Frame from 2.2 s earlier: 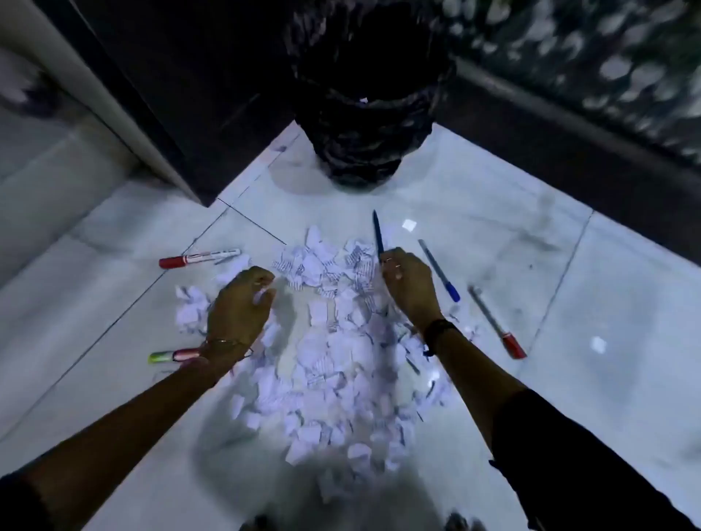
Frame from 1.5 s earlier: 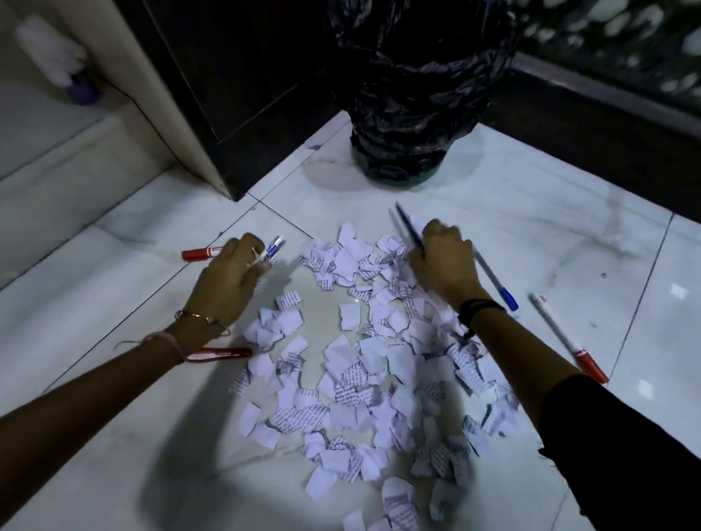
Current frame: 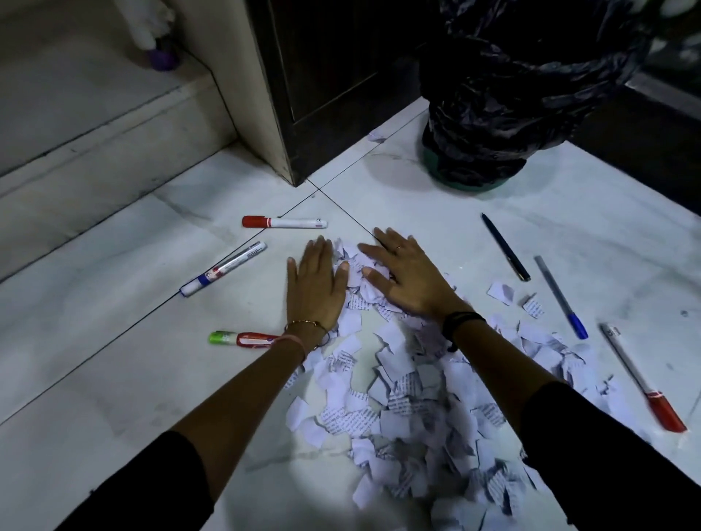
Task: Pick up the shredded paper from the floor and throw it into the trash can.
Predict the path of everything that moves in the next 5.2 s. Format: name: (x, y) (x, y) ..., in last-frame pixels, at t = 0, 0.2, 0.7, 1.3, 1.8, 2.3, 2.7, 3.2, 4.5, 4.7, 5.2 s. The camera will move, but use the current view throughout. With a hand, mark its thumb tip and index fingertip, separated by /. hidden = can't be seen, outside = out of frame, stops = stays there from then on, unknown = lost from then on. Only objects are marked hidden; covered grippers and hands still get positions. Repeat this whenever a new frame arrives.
shredded white paper scraps: (411, 383) (412, 392) (427, 404) (424, 383) (429, 352) (455, 296) (584, 67) outside (420, 431) (428, 436) (425, 446)
left hand: (341, 263)/(326, 238) (371, 283)/(372, 259) (427, 341)/(420, 300) (399, 391)/(427, 283) (425, 347)/(426, 317) (404, 298)/(422, 292) (518, 108)/(526, 91) outside (446, 347)/(457, 311) (447, 360)/(460, 325) (439, 403)/(437, 346)
right hand: (367, 270)/(363, 242) (393, 298)/(384, 273) (462, 345)/(460, 293) (442, 399)/(452, 290) (454, 354)/(438, 322) (479, 301)/(490, 292) (587, 114)/(605, 100) outside (477, 364)/(467, 330) (545, 386)/(545, 351) (480, 404)/(480, 358)

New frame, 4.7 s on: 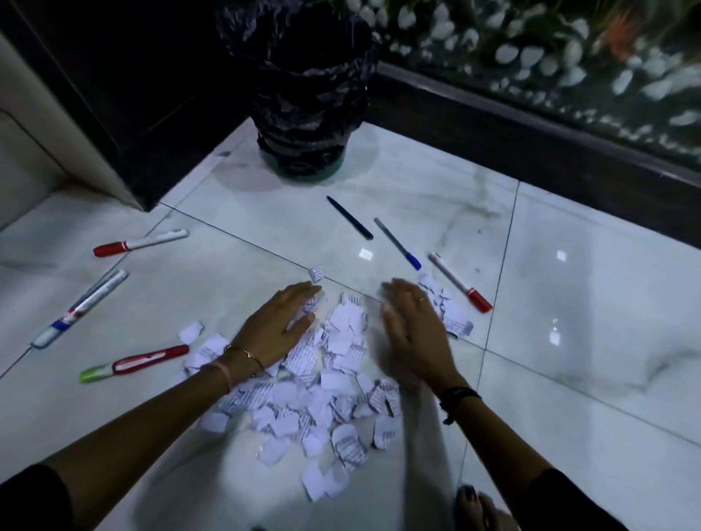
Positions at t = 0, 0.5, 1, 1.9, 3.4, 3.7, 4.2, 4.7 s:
shredded white paper scraps: (318, 383) (314, 390) (298, 381) (290, 346) (292, 217) (296, 43) (302, 32) (299, 64)
left hand: (311, 314)/(318, 285) (304, 345)/(304, 307) (277, 447)/(228, 348) (272, 402)/(240, 301) (266, 233)/(265, 233) (277, 71)/(279, 54) (297, 35)/(293, 36) (283, 34)/(292, 17)
right hand: (385, 307)/(385, 283) (345, 339)/(342, 306) (338, 456)/(329, 356) (325, 356)/(312, 281) (309, 236)/(316, 225) (304, 72)/(312, 63) (287, 23)/(297, 33) (314, 39)/(310, 37)

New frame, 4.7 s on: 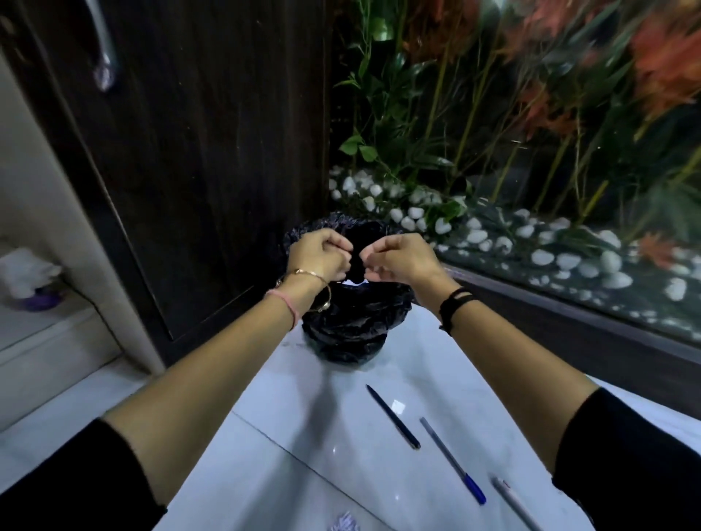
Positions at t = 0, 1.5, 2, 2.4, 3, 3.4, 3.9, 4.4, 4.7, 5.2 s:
shredded white paper scraps: (353, 282) outside outside outside outside outside outside outside outside (347, 504)
left hand: (341, 260)/(351, 250) outside outside outside outside outside outside outside outside (314, 523)/(303, 514)
right hand: (368, 263)/(365, 263) outside outside outside outside outside outside outside outside (360, 522)/(364, 519)

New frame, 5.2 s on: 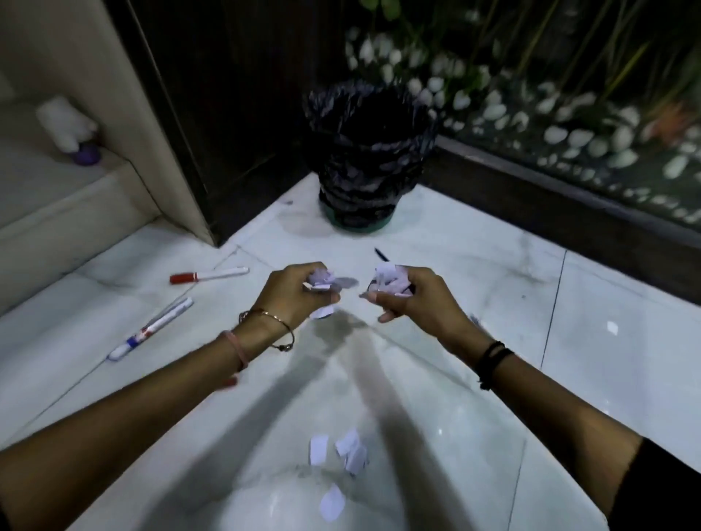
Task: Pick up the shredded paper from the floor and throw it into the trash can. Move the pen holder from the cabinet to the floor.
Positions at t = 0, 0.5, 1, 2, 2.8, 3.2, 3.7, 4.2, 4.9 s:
shredded white paper scraps: (361, 282) (387, 58) (370, 118) (343, 431) (358, 289) (391, 89) (367, 139) stops
left hand: (338, 288)/(331, 281) (373, 70)/(366, 62) (366, 79)/(376, 71) (350, 459)/(337, 415) (328, 297)/(323, 292) (364, 73)/(364, 62) outside unknown
right hand: (371, 289)/(374, 288) (387, 82)/(394, 76) (389, 100)/(385, 99) (356, 436)/(338, 422) (377, 284)/(381, 288) (399, 74)/(402, 81) outside unknown

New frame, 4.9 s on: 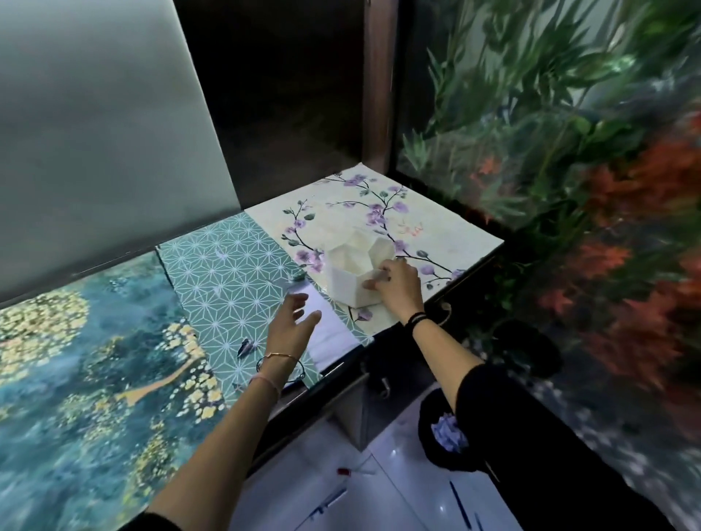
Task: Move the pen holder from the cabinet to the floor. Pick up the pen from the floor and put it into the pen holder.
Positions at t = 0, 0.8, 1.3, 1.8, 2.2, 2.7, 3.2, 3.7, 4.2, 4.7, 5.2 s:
white octagonal pen holder: (358, 269) (449, 513) (407, 528) stops
white marker with blue band: (328, 503) (328, 503) (328, 503) (328, 501) (335, 496) (401, 492) (395, 480) stops
red correction pen with green cap: outside outside outside outside (363, 518) (430, 491) (402, 489) stops
white marker with red cap: (355, 472) (355, 472) (355, 472) (355, 472) (355, 472) (355, 472) (355, 470) (361, 475) (364, 508) (386, 500) (401, 509)
white marker with red cap: outside outside outside outside outside outside outside outside outside (424, 527) (410, 502)
left hand: (322, 312)/(311, 299) outside/(414, 518) outside/(386, 527) (327, 524)/(320, 515) (331, 511)/(328, 511) (404, 523)/(400, 518) (373, 498)/(373, 492) (364, 507)/(363, 497) outside outside outside
right hand: (364, 282)/(381, 283) outside outside outside outside (419, 521)/(423, 519) (412, 526)/(419, 515) outside outside outside outside

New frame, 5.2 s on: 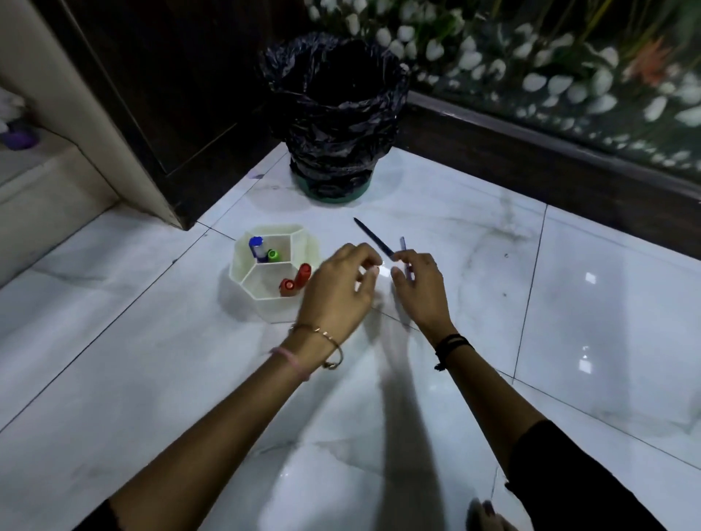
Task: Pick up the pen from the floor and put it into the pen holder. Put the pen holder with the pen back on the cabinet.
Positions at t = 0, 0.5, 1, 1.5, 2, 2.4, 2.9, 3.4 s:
white octagonal pen holder: (273, 273) (273, 273) (273, 273) (273, 273) (269, 261) (257, 150) hidden hidden
black pen: (375, 239) (373, 245) (301, 211) (296, 259) hidden hidden hidden hidden
blue-capped ballpoint pen: (405, 254) (420, 276) (375, 216) (302, 253) (302, 253) (302, 253) hidden hidden
left hand: (372, 266)/(380, 260) (378, 262)/(375, 244) (286, 205)/(289, 200) (289, 193)/(286, 187) (221, 294)/(230, 282) (184, 202)/(196, 185) unknown
right hand: (396, 268)/(391, 256) (432, 292)/(434, 284) (400, 200)/(399, 193) (346, 220)/(341, 201) (295, 296)/(303, 266) (284, 196)/(309, 177) unknown

